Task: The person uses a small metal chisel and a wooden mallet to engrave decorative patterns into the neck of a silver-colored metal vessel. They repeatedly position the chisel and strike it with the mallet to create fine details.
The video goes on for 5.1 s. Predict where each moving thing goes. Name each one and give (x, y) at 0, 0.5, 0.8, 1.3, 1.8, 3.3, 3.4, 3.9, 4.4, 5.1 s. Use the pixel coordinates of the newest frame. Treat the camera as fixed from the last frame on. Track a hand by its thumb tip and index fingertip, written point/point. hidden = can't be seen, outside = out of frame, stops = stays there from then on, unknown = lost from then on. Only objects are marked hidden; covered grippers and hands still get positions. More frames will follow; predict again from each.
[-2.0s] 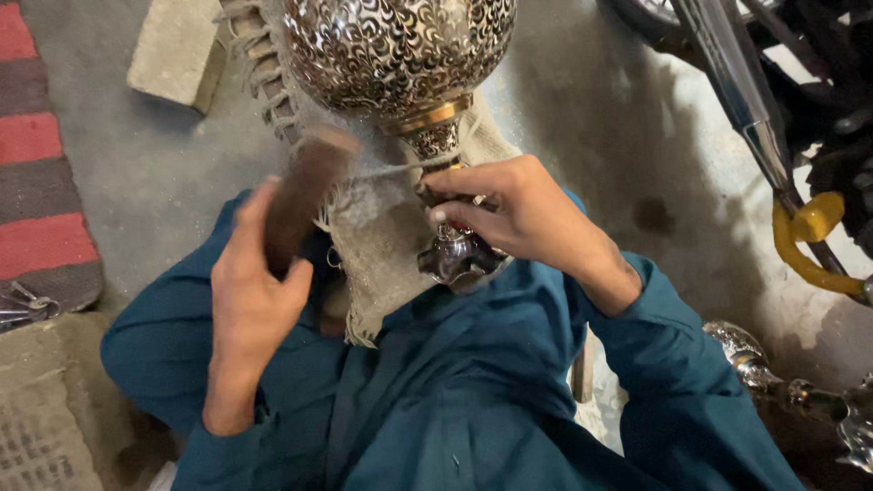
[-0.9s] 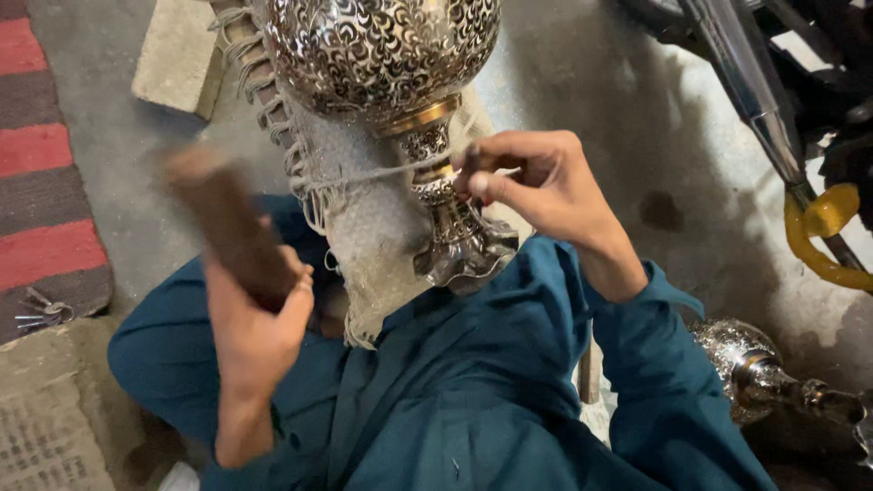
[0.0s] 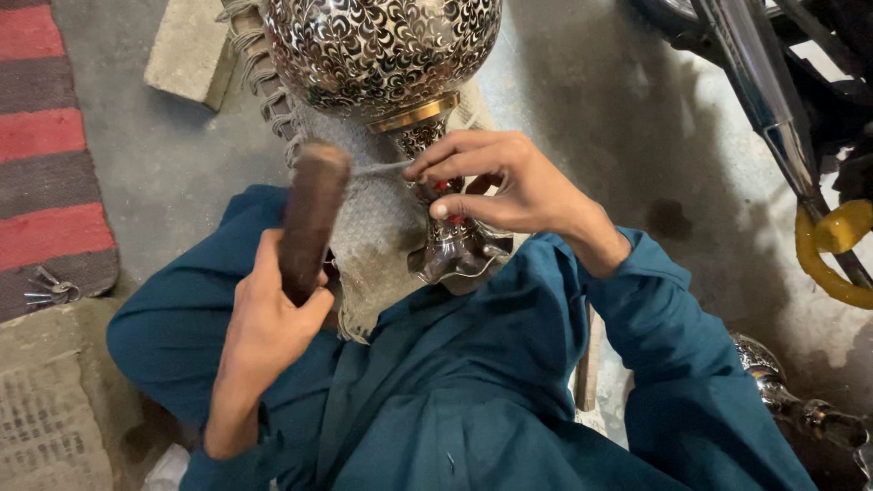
dark wooden mallet stick: (311, 221) (332, 183) (339, 188) (338, 178) (339, 190) (300, 218) (307, 214) (284, 162) (342, 186) (333, 175)
left hand: (324, 286)/(304, 245) (317, 256)/(292, 172) (312, 255)/(300, 168) (314, 251)/(301, 166) (299, 247)/(301, 171) (314, 289)/(283, 230) (317, 283)/(287, 224) (310, 242)/(265, 164) (294, 248)/(306, 158) (295, 239)/(282, 142)

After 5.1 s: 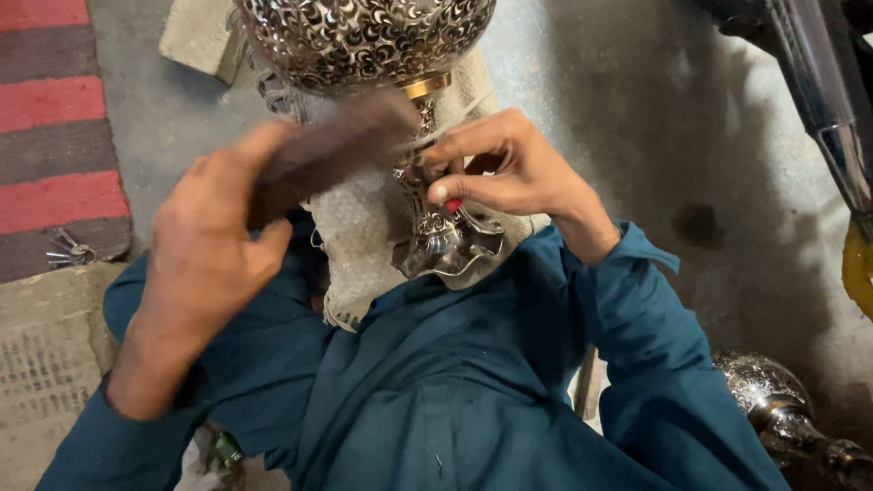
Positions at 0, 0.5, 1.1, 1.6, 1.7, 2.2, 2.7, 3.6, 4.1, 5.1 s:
dark wooden mallet stick: (325, 157) (322, 175) (193, 116) (252, 215) (290, 256) (295, 292) (295, 292) (248, 222) (191, 250) (333, 163)
small metal chisel: (428, 173) (425, 180) (418, 175) (507, 136) (522, 159) (511, 231) (506, 243) (483, 189) (450, 185) (447, 182)
left hand: (286, 221)/(272, 120) (275, 231)/(291, 138) (277, 206)/(212, 134) (264, 281)/(235, 230) (294, 310)/(277, 257) (445, 282)/(451, 256) (408, 267)/(417, 250) (309, 280)/(283, 235) (324, 268)/(287, 226) (302, 232)/(295, 138)
right hand: (435, 200)/(426, 173) (432, 203)/(419, 174) (429, 198)/(414, 163) (513, 141)/(500, 123) (528, 168)/(521, 155) (496, 227)/(480, 207) (521, 254)/(507, 239) (477, 206)/(476, 165) (447, 207)/(453, 167) (443, 201)/(453, 162)

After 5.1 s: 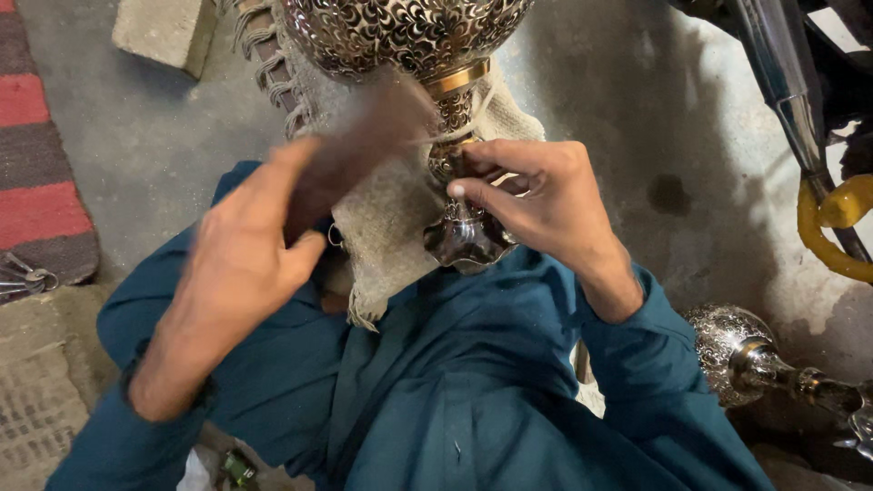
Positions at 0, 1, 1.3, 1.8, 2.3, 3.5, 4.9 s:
dark wooden mallet stick: (348, 157) (351, 139) (348, 159) (322, 117) (228, 180) (335, 130) (191, 212)
small metal chisel: (460, 169) (458, 171) (458, 170) (457, 170) (456, 172) (456, 171) (512, 169)
left hand: (313, 231)/(300, 133) (318, 210)/(313, 107) (314, 212)/(325, 112) (313, 205)/(321, 113) (352, 237)/(325, 191) (301, 201)/(310, 107) (337, 233)/(299, 180)
right hand: (457, 189)/(464, 149) (455, 188)/(460, 151) (457, 190)/(457, 156) (459, 190)/(461, 155) (459, 189)/(462, 155) (459, 190)/(459, 156) (507, 177)/(514, 151)

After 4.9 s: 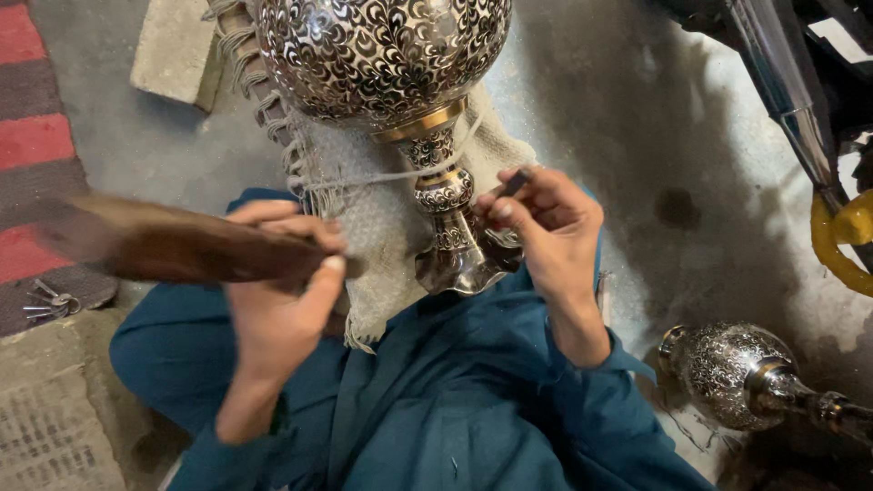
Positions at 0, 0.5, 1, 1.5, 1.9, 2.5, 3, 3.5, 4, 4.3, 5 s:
dark wooden mallet stick: (191, 245) (349, 184) (379, 141) (368, 162) (376, 136) (338, 171) (381, 173) (401, 143) (342, 161) (361, 146) (344, 154)
small metal chisel: (507, 191) (481, 199) (475, 193) (470, 193) (470, 192) (480, 191) (492, 196) (485, 194) stops
left hand: (334, 259)/(296, 209) (321, 268)/(310, 178) (319, 220)/(327, 108) (309, 208)/(331, 116) (301, 195)/(328, 114) (291, 201)/(318, 129) (315, 242)/(325, 147) (317, 199)/(352, 103) (298, 163)/(355, 97) (297, 168)/(349, 89) (300, 167)/(338, 107)
right hand: (503, 199)/(509, 173) (475, 212)/(477, 181) (470, 210)/(474, 177) (466, 211)/(476, 177) (464, 211)/(470, 179) (474, 206)/(478, 177) (478, 209)/(489, 183) (474, 208)/(488, 181) (472, 207)/(480, 180) (471, 207)/(482, 181) (468, 207)/(474, 179)

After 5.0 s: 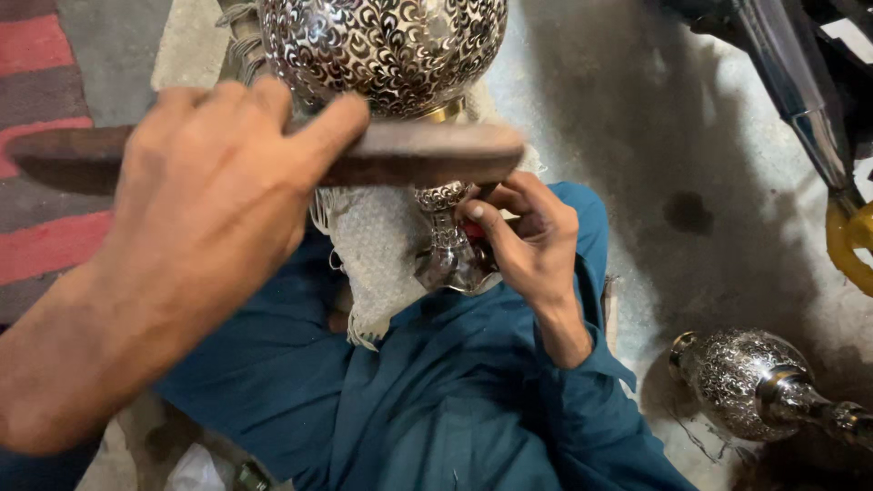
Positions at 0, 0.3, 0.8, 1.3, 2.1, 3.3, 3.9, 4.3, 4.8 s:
dark wooden mallet stick: (348, 154) (395, 128) (394, 96) (375, 160) (355, 156) (256, 209) (338, 213) (354, 194) (346, 180)
small metal chisel: (483, 195) (483, 193) (481, 193) (488, 192) (481, 191) (453, 197) stops
left hand: (305, 166)/(342, 108) (311, 189)/(344, 102) (307, 167)/(345, 89) (308, 216)/(322, 129) (308, 149)/(351, 104) (340, 269)/(314, 236) (321, 286)/(306, 220) (320, 261)/(316, 171) (303, 243)/(306, 149)
right hand: (472, 208)/(478, 181) (474, 206)/(480, 177) (473, 207)/(482, 175) (477, 206)/(488, 178) (470, 205)/(477, 178) (454, 216)/(450, 187) (449, 226)/(451, 188) stops

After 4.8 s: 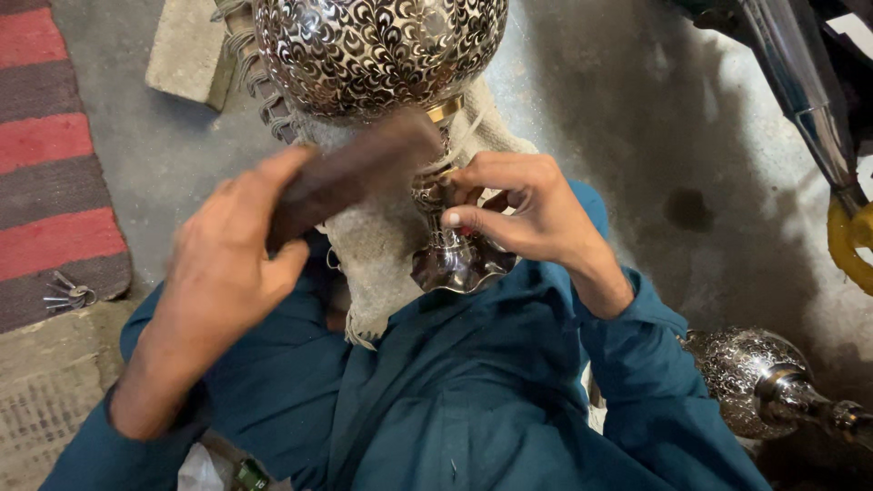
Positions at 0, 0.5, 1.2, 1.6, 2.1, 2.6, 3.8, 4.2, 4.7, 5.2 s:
dark wooden mallet stick: (344, 177) (349, 182) (322, 203) (314, 172) (349, 165) (344, 191) (330, 187) (332, 171) (301, 272) (306, 311)
small metal chisel: (450, 195) (452, 195) (455, 194) (450, 193) (451, 195) (448, 196) (448, 194) (444, 197) (527, 165) (528, 241)
left hand: (300, 242)/(303, 146) (298, 249)/(309, 161) (305, 276)/(287, 198) (304, 262)/(273, 165) (306, 254)/(297, 147) (286, 255)/(303, 162) (297, 268)/(283, 180) (289, 250)/(279, 145) (290, 340)/(274, 276) (464, 304)/(465, 270)
right hand: (450, 222)/(452, 186) (448, 221)/(451, 185) (459, 216)/(448, 182) (449, 219)/(445, 189) (450, 223)/(444, 188) (450, 220)/(444, 194) (450, 216)/(451, 186) (441, 222)/(438, 184) (527, 168)/(524, 150) (517, 253)/(502, 226)

